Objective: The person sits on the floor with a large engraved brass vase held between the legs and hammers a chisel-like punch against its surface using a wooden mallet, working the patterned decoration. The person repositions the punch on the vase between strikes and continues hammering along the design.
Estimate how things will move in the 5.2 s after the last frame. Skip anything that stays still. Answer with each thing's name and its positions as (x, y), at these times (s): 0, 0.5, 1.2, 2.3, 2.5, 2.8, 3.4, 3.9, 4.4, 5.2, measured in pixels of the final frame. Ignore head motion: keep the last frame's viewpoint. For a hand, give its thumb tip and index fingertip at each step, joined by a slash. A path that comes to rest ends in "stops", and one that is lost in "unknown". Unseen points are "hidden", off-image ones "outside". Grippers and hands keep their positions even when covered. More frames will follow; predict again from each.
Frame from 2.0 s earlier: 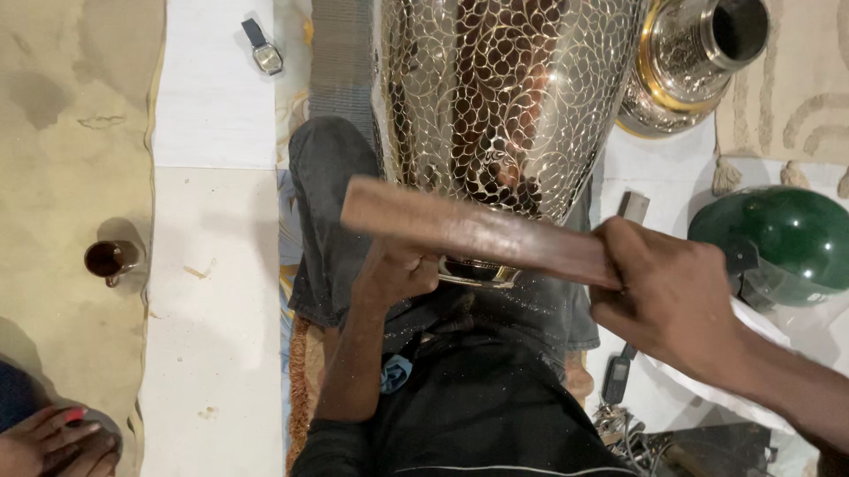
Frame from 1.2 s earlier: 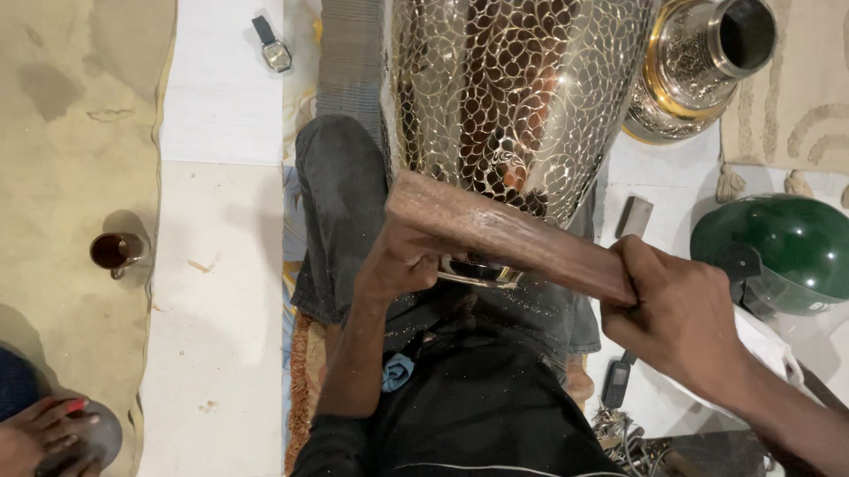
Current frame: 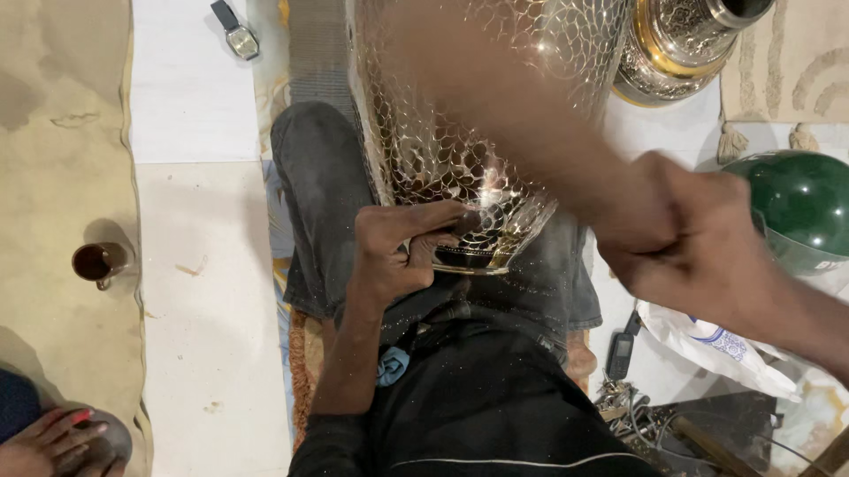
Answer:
wooden mallet stick: (531, 126) (488, 163) (525, 98) (467, 203) (452, 210) (452, 198) (452, 193) (471, 200) (474, 186) (516, 155)
left hand: (428, 224)/(455, 209) (430, 223)/(454, 205) (431, 220)/(454, 207) (424, 216)/(451, 211) (428, 216)/(438, 224) (420, 219)/(440, 208) (417, 234)/(426, 226) (410, 226)/(429, 214) (412, 210)/(435, 192) (426, 199)/(467, 191)
right hand: (628, 246)/(619, 209) (617, 238)/(619, 206) (610, 230)/(628, 205) (624, 220)/(619, 202) (616, 218)/(600, 202) (607, 229)/(599, 188) (590, 230)/(582, 189) (607, 237)/(608, 198) (608, 235)/(616, 197) (576, 264)/(578, 227)

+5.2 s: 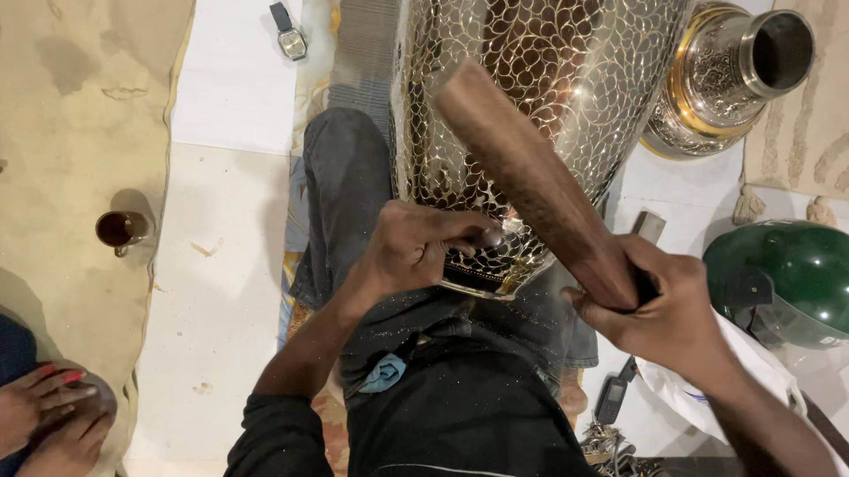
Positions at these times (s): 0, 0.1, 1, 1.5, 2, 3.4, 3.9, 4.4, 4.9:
wooden mallet stick: (541, 189) (534, 191) (505, 217) (491, 185) (518, 150) (499, 127) (498, 143) (526, 144) (506, 128)
small dark metal punch: (492, 238) (496, 243) hidden hidden (495, 232) (489, 224) (444, 201) (494, 212) (491, 205)
left hand: (450, 219)/(492, 218) (451, 227)/(495, 223) (446, 227)/(484, 228) (435, 232)/(478, 226) (441, 230)/(486, 211) (441, 222)/(483, 199) (433, 196)/(448, 183) (455, 200)/(490, 196) (452, 204)/(486, 183)
right hand: (585, 303)/(592, 267) (597, 300)/(602, 255) (626, 306)/(629, 257) (606, 285)/(616, 238) (605, 279)/(623, 244) (616, 270)/(629, 236) (614, 264)/(611, 214) (602, 256)/(606, 207) (627, 245)/(648, 218)

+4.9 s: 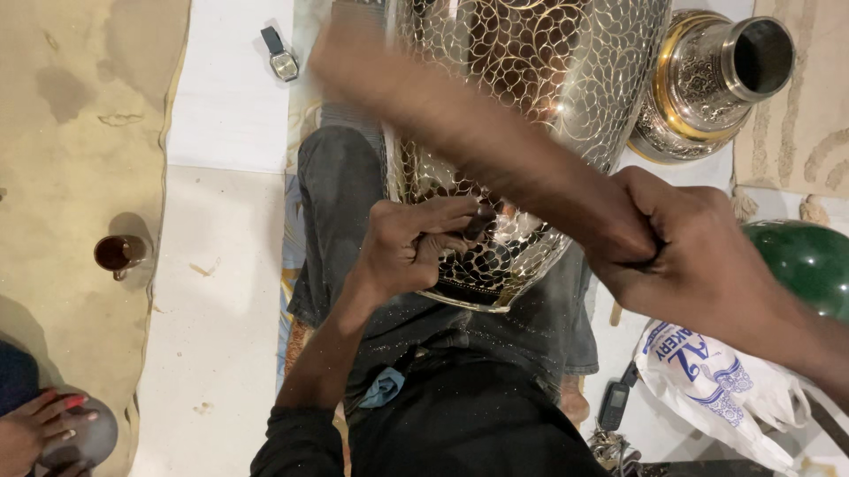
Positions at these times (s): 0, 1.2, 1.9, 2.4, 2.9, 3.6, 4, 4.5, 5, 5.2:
wooden mallet stick: (488, 148) (486, 136) (540, 100) (492, 188) (490, 178) (527, 85) (477, 184) (464, 172) (474, 168) (470, 119)
right hand: (610, 258)/(628, 232) (595, 263)/(611, 226) (586, 241)/(606, 212) (623, 261)/(623, 239) (608, 262)/(616, 222) (599, 222)/(622, 197) (622, 250)/(622, 217) (599, 250)/(603, 217) (618, 238)/(622, 217) (593, 240)/(620, 219)

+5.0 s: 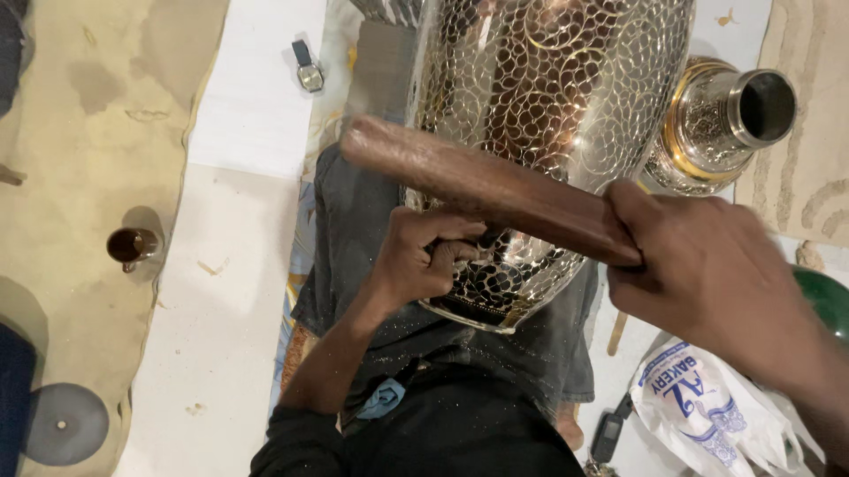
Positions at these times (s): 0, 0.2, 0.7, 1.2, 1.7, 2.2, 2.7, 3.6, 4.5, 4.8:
wooden mallet stick: (497, 192) (498, 147) (513, 117) (483, 160) (485, 174) (509, 153) (612, 175) (504, 164) (469, 124) (483, 181)
small dark metal punch: (488, 237) (494, 233) (496, 232) (493, 232) (487, 232) (452, 215) (486, 220) (479, 213) (482, 212) (480, 225)
left hand: (452, 238)/(488, 223) (446, 239)/(486, 212) (446, 235)/(481, 216) (443, 236)/(480, 222) (439, 237)/(482, 213) (451, 219)/(458, 215) (476, 228)/(496, 198) (475, 225)/(484, 191) (465, 226)/(480, 192) (465, 226)/(486, 215)
right hand: (633, 270)/(638, 251) (609, 270)/(636, 252) (611, 251)/(614, 225) (595, 259)/(613, 242) (621, 269)/(617, 232) (579, 278)/(598, 240) (572, 298)/(588, 272) (679, 229)/(671, 208) (607, 224)/(614, 200) (613, 244)/(622, 215)

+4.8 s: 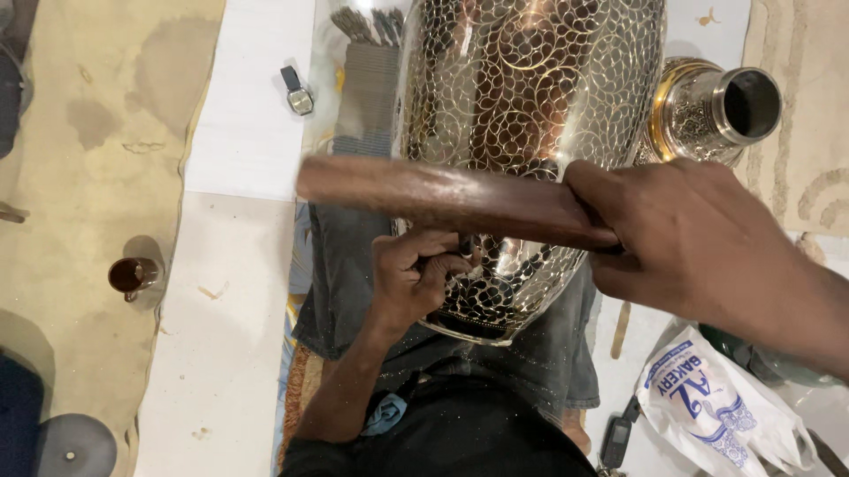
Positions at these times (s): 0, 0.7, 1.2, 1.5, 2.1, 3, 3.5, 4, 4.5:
wooden mallet stick: (464, 203) (450, 166) (475, 188) (481, 139) (474, 171) (530, 162) (485, 199) (471, 192) (471, 143)
small dark metal punch: (466, 244) (469, 239) (472, 240) (473, 238) (476, 238) (467, 224) (462, 235) (461, 233) (465, 225)
left hand: (451, 245)/(471, 234) (462, 246)/(472, 221) (446, 240)/(475, 219) (452, 241)/(475, 218) (447, 244)/(475, 223) (455, 237)/(470, 208) (448, 231)/(469, 228) (440, 233)/(465, 218) (434, 239)/(459, 201)
right hand: (593, 259)/(600, 230) (586, 265)/(591, 243) (606, 266)/(601, 241) (593, 265)/(604, 234) (606, 275)/(603, 236) (568, 282)/(576, 237) (610, 239)/(607, 221) (599, 247)/(594, 220) (595, 249)/(602, 233)

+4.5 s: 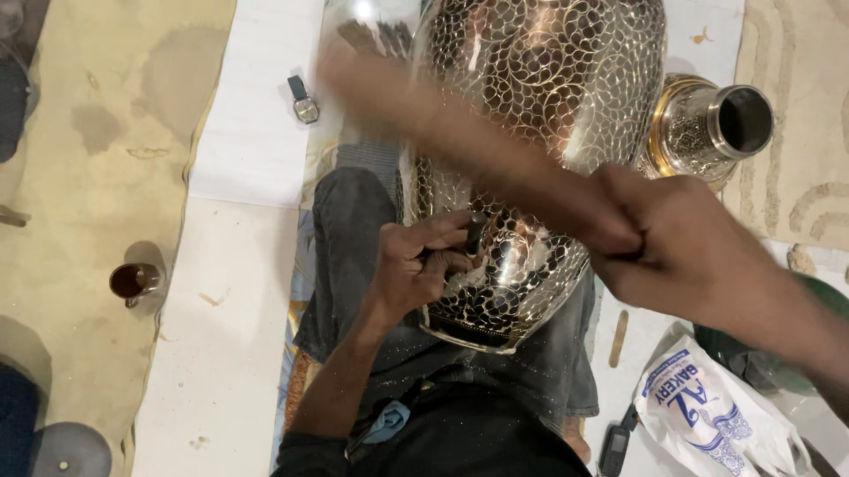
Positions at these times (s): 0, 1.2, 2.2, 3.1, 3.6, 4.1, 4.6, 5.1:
wooden mallet stick: (484, 156) (494, 124) (487, 129) (489, 211) (602, 193) (561, 159) (512, 208) (513, 157)
small dark metal punch: (475, 235) (476, 235) (477, 238) (473, 246) (488, 225) (495, 234) (493, 243) (493, 232)
left hand: (443, 248)/(470, 212) (442, 247)/(478, 217) (445, 244)/(477, 222) (447, 246)/(478, 242) (479, 242)/(497, 207) (468, 240)/(500, 210) (468, 236)/(503, 232) (453, 249)/(496, 212)
right hand: (604, 260)/(610, 244) (593, 249)/(615, 234) (602, 264)/(607, 249) (628, 277)/(622, 251) (559, 310)/(570, 284) (619, 287)/(632, 262) (626, 276)/(622, 247) (623, 269)/(624, 245)

